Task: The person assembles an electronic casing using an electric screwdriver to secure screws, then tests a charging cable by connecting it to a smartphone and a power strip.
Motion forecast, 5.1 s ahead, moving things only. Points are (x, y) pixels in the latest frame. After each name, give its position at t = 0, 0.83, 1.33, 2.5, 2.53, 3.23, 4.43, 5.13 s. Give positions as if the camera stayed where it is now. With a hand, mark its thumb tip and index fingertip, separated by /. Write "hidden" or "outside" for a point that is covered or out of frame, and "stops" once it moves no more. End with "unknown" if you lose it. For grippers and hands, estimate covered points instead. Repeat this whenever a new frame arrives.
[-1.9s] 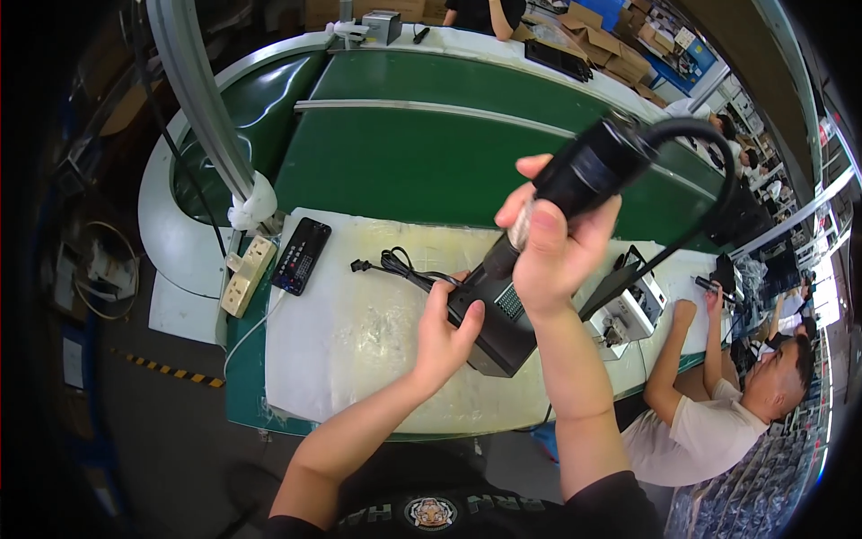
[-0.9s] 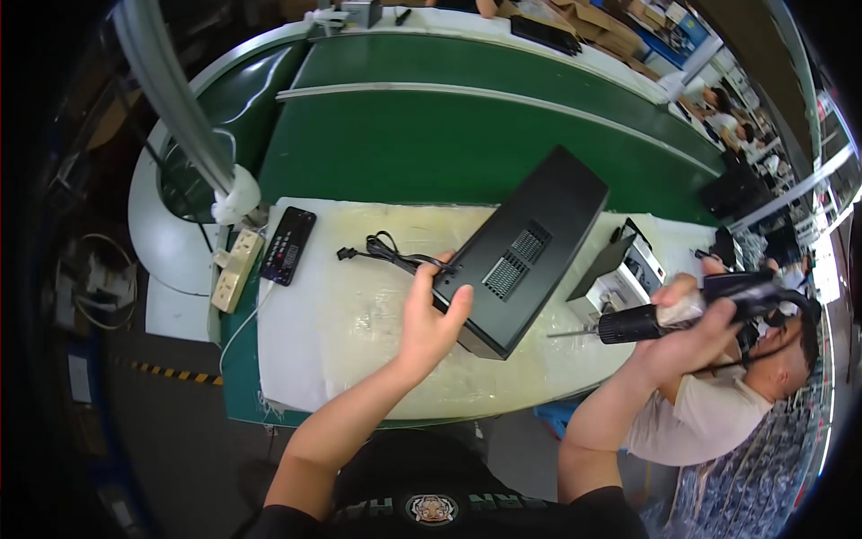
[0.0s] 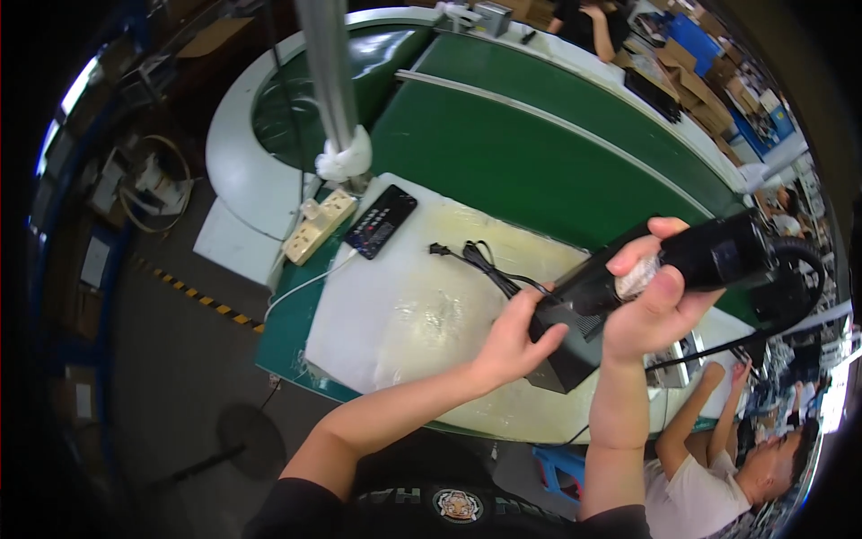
black electric screwdriver: (673, 267) (652, 394) (598, 387) stops
black speaker casing with power cord: (593, 310) (597, 273) (632, 153) (633, 145) stops
left hand: (563, 331)/(548, 288) (550, 317)/(532, 285) (626, 181)/(618, 181) (400, 240)/(386, 210) (399, 241)/(383, 210) (394, 229)/(378, 198) (362, 217)/(375, 226) (540, 300)/(543, 289)
right hand: (674, 278)/(706, 218) (666, 376)/(664, 362) (570, 375)/(592, 355) (517, 351)/(521, 340) (510, 347)/(513, 337) (492, 338)/(490, 332) (445, 215)/(424, 224) (439, 258)/(437, 255)

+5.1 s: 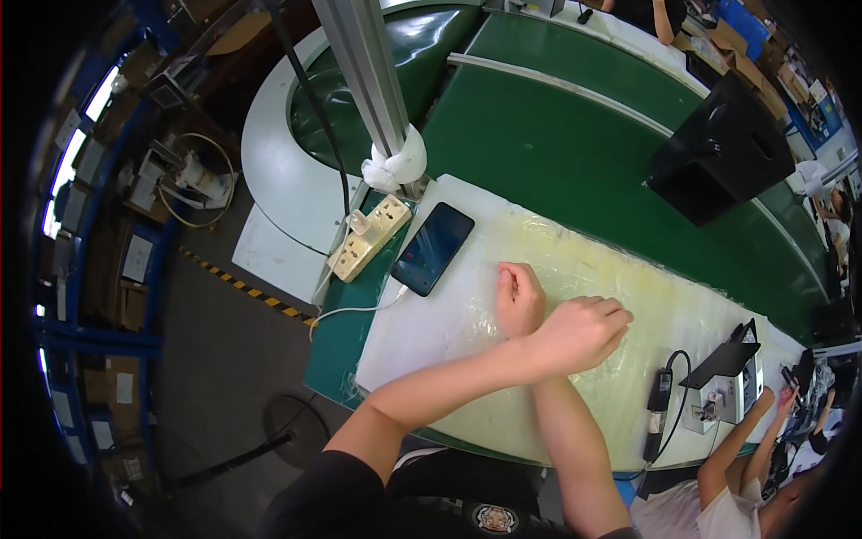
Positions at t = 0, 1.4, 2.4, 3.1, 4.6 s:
left hand: (615, 331)/(620, 319) (625, 348)/(642, 320) (587, 311)/(596, 293) (591, 319)/(596, 299) (589, 321)/(592, 303)
right hand: (505, 273)/(502, 269) (426, 308)/(459, 260) (478, 233)/(476, 229) (478, 232)/(475, 229) (469, 236)/(468, 232)

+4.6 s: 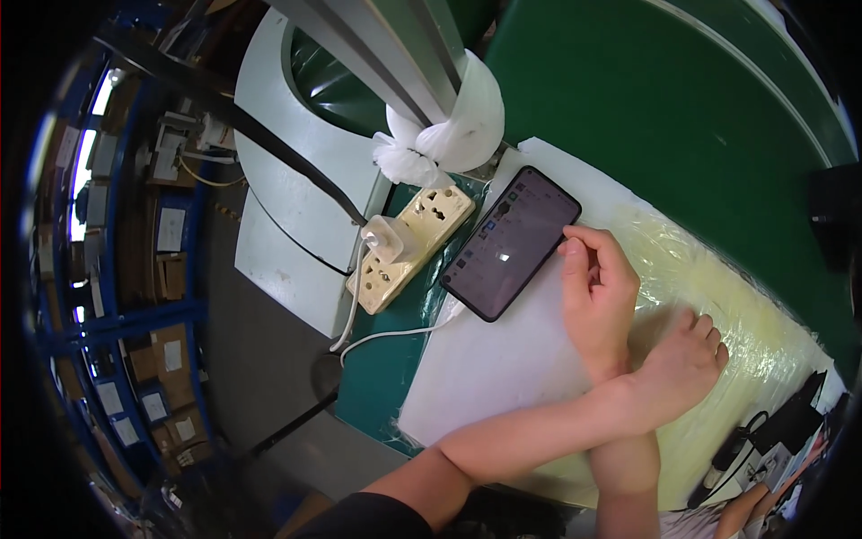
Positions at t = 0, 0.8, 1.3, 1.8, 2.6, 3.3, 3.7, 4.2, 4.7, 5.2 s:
right hand: (568, 244)/(567, 236) (581, 258)/(565, 251) (544, 303)/(527, 310) (539, 299)/(523, 305) (525, 313)/(512, 321) (590, 259)/(584, 241) (584, 252)/(576, 239) stops

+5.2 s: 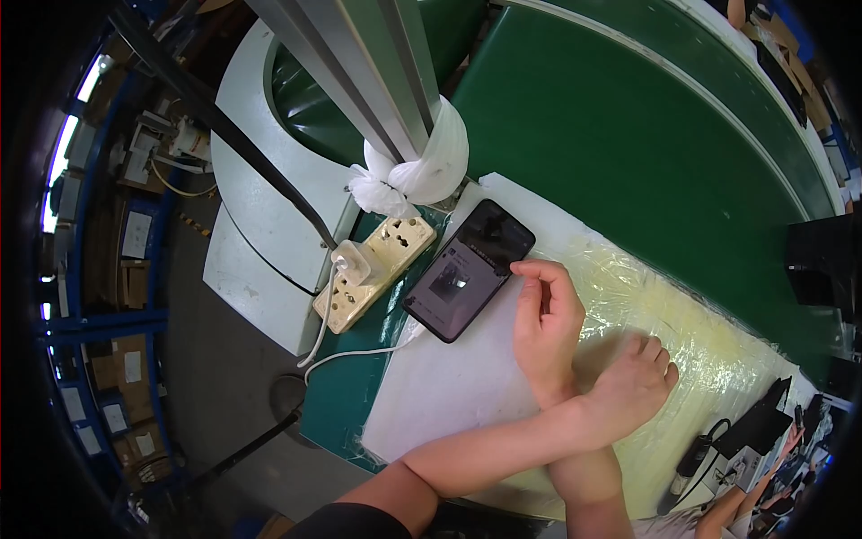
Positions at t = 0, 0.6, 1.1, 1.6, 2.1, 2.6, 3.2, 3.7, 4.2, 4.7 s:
right hand: (533, 277)/(523, 268) (504, 291)/(486, 286) (518, 280)/(506, 269) (519, 281)/(508, 267) (526, 279)/(516, 263) (517, 283)/(499, 272) (503, 302)/(485, 299) (474, 334)/(454, 337) (505, 300)/(489, 297) (469, 340)/(455, 332)

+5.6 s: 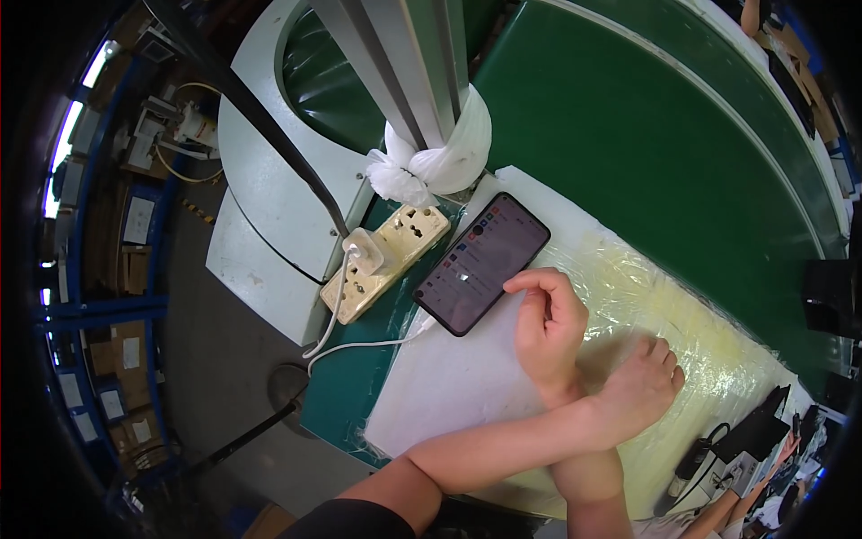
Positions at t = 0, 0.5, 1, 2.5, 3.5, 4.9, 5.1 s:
left hand: (656, 392)/(665, 369) (658, 396)/(669, 368) (664, 408)/(680, 371) (662, 411)/(679, 375) (673, 416)/(684, 380) (651, 401)/(663, 372) (653, 402)/(665, 372)
right hand: (538, 291)/(519, 285) (542, 293)/(526, 287) (460, 348)/(447, 352) (462, 330)/(447, 318) (475, 335)/(465, 333) (531, 293)/(517, 288) (533, 297)/(518, 293)

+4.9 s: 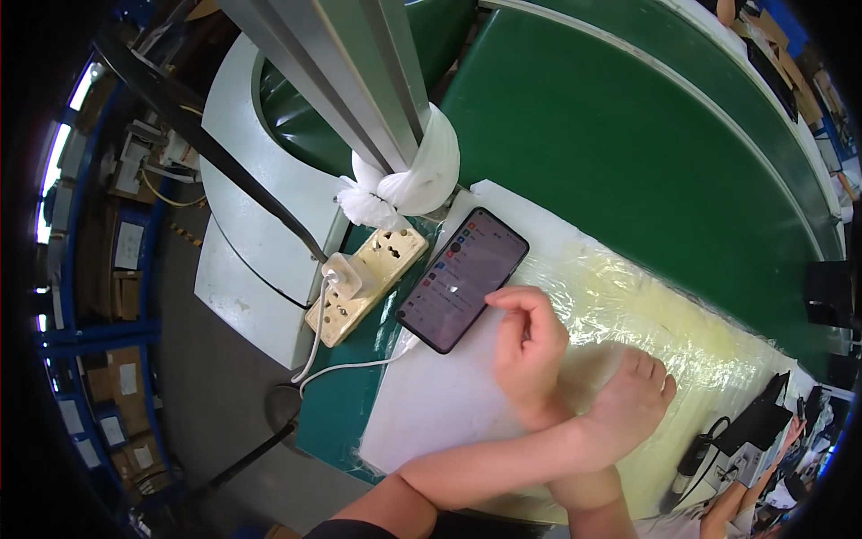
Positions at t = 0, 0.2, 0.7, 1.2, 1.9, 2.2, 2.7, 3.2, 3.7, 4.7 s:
right hand: (516, 305)/(501, 301) (518, 309)/(503, 306) (465, 332)/(445, 329) (524, 306)/(507, 302) (498, 315)/(478, 315) (488, 318)/(471, 315) (495, 314)/(480, 307) (453, 354)/(443, 354) (454, 349)/(451, 340) (499, 315)/(490, 311)

